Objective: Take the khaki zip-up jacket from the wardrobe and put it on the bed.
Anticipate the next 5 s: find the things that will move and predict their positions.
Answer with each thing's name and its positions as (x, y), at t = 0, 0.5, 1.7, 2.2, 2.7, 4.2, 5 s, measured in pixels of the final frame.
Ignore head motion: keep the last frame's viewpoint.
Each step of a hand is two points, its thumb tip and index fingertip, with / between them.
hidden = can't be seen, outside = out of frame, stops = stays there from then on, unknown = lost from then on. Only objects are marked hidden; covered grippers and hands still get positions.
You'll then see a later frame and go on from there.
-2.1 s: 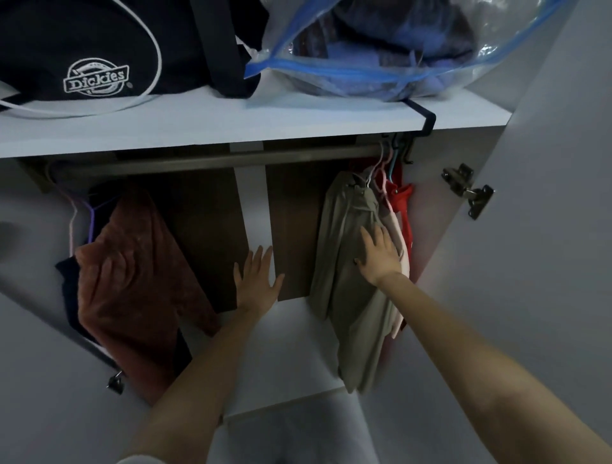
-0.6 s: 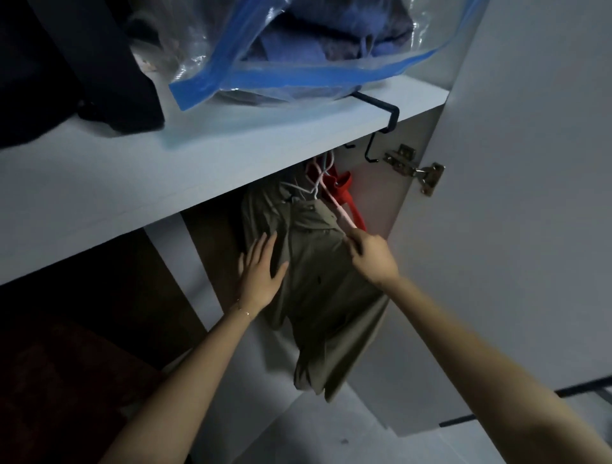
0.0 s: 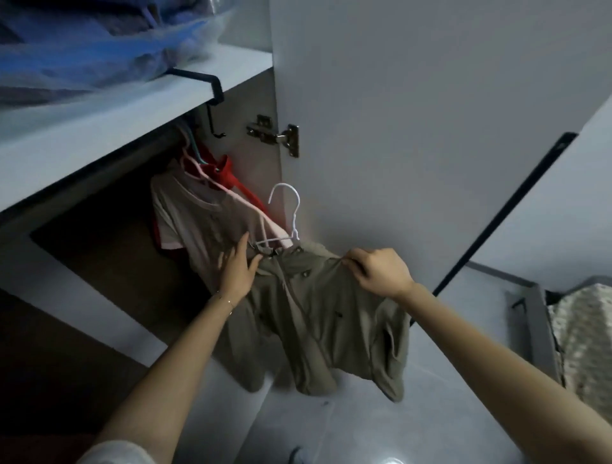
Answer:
khaki zip-up jacket on white hanger: (320, 311) (435, 362) outside outside outside outside outside
left hand: (257, 257)/(246, 238) (377, 291)/(374, 288) outside outside outside outside outside
right hand: (348, 260)/(348, 263) (490, 326)/(494, 332) outside unknown

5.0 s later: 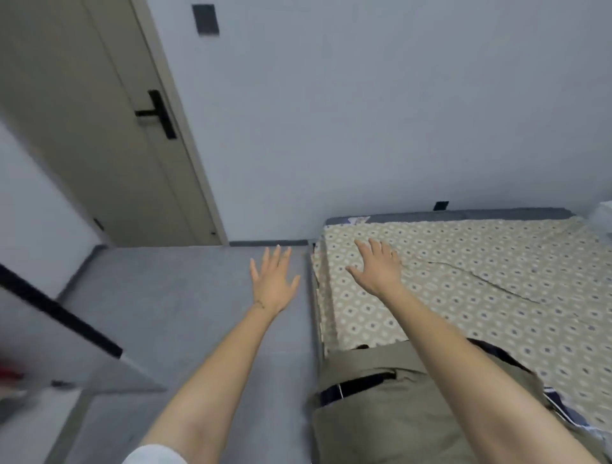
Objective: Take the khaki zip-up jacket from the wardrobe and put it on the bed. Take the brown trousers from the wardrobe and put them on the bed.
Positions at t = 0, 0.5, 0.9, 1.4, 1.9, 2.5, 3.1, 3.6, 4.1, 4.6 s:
left hand: (299, 273)/(286, 246) (41, 337)/(7, 315) outside outside outside unknown
right hand: (348, 265)/(359, 239) (95, 303)/(109, 270) outside outside outside outside outside outside outside outside

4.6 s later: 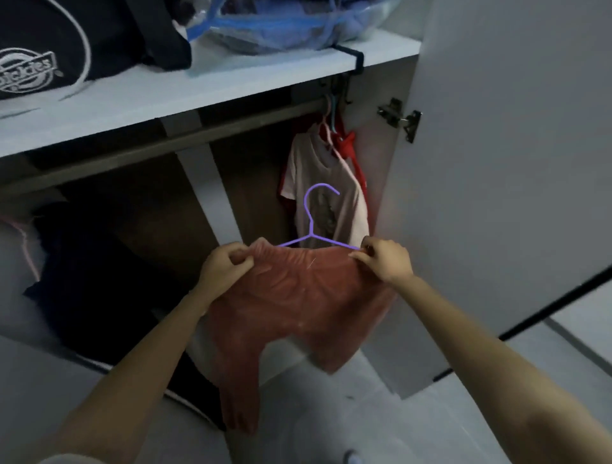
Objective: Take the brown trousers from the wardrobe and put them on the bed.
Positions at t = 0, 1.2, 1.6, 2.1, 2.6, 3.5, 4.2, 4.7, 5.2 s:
brown trousers on purple hanger: (292, 306) outside outside hidden hidden hidden hidden hidden hidden
left hand: (251, 260)/(253, 261) outside outside unknown
right hand: (349, 254)/(364, 254) outside unknown

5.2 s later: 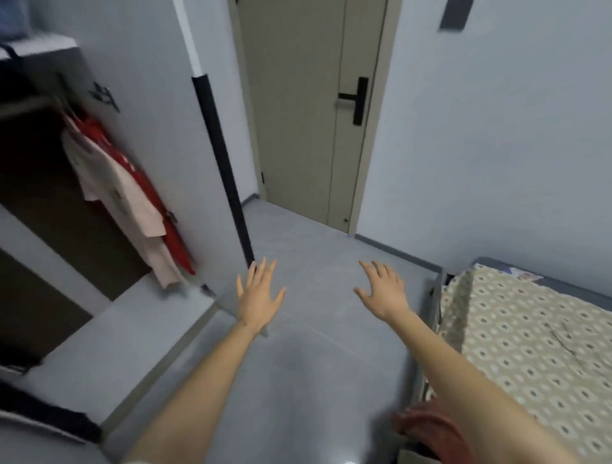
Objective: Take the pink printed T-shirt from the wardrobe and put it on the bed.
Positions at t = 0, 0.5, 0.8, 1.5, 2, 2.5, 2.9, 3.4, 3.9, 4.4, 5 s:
pink printed T-shirt on pink hanger: (124, 206) (124, 206) (124, 206) (124, 206) (122, 204) (113, 204) (109, 203) (112, 210) (157, 234) (215, 285) (316, 405)
left hand: (283, 286)/(271, 260) (126, 270)/(105, 249) (78, 264)/(53, 247) (25, 225)/outside (17, 213)/outside (14, 208)/(0, 192) (25, 199)/(11, 183) (32, 183)/(19, 165) (94, 170)/(98, 173) (179, 211)/(183, 215) (340, 300)/(341, 301)
right hand: (355, 284)/(364, 259) (186, 252)/(190, 225) (138, 239)/(137, 214) (79, 167)/(82, 151) (88, 152)/(90, 149) (71, 140)/(82, 146) (72, 137)/(78, 136) (76, 146)/(86, 149) (126, 165)/(143, 174) (225, 232)/(239, 236) (392, 405)/(405, 425)

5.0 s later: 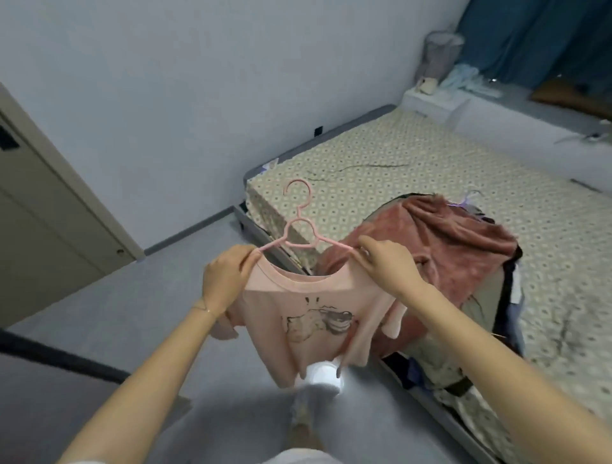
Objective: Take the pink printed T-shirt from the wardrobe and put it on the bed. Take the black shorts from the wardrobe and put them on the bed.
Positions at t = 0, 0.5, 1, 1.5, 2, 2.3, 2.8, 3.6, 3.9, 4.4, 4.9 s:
pink printed T-shirt on pink hanger: (314, 323) (408, 279) (450, 244) (463, 232) (446, 244) (439, 252) (445, 237) (432, 238) (432, 238) hidden hidden
left hand: (257, 253)/(254, 256) (393, 197)/(389, 202) (456, 165)/(452, 170) (465, 166)/(457, 174) (448, 186)/(447, 189) (442, 194)/(446, 195) (433, 185)/(431, 178) (305, 216)/(282, 207) (234, 296)/(201, 291) outside outside
right hand: (349, 250)/(359, 251) (474, 225)/(483, 236) (536, 193)/(538, 201) (526, 189)/(527, 196) (503, 206)/(501, 212) (498, 221)/(491, 221) (470, 204)/(474, 192) (331, 195)/(320, 176) (258, 251)/(237, 230) (108, 461)/(43, 447) outside

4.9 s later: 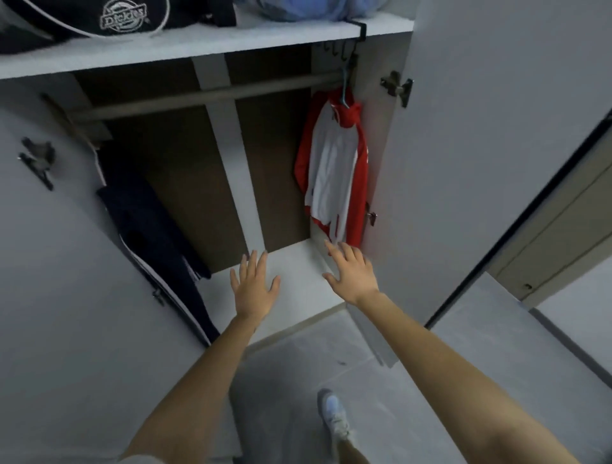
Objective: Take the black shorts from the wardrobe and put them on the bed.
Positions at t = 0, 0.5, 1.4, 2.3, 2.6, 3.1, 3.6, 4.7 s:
black shorts on pink hanger: (153, 244) (153, 244) (162, 246) (196, 239) (215, 233) (266, 233) (321, 243) (503, 435)
left hand: (277, 276)/(263, 254) (201, 223)/(176, 208) (110, 177)/(116, 178) (160, 155)/(172, 164) (195, 161)/(202, 170) (258, 153)/(260, 159) (302, 164)/(305, 169) (570, 356)/(556, 348)
right hand: (325, 271)/(329, 238) (266, 210)/(260, 184) (207, 179)/(200, 155) (238, 177)/(235, 154) (244, 168)/(244, 140) (294, 162)/(308, 162) (344, 183)/(356, 185) outside

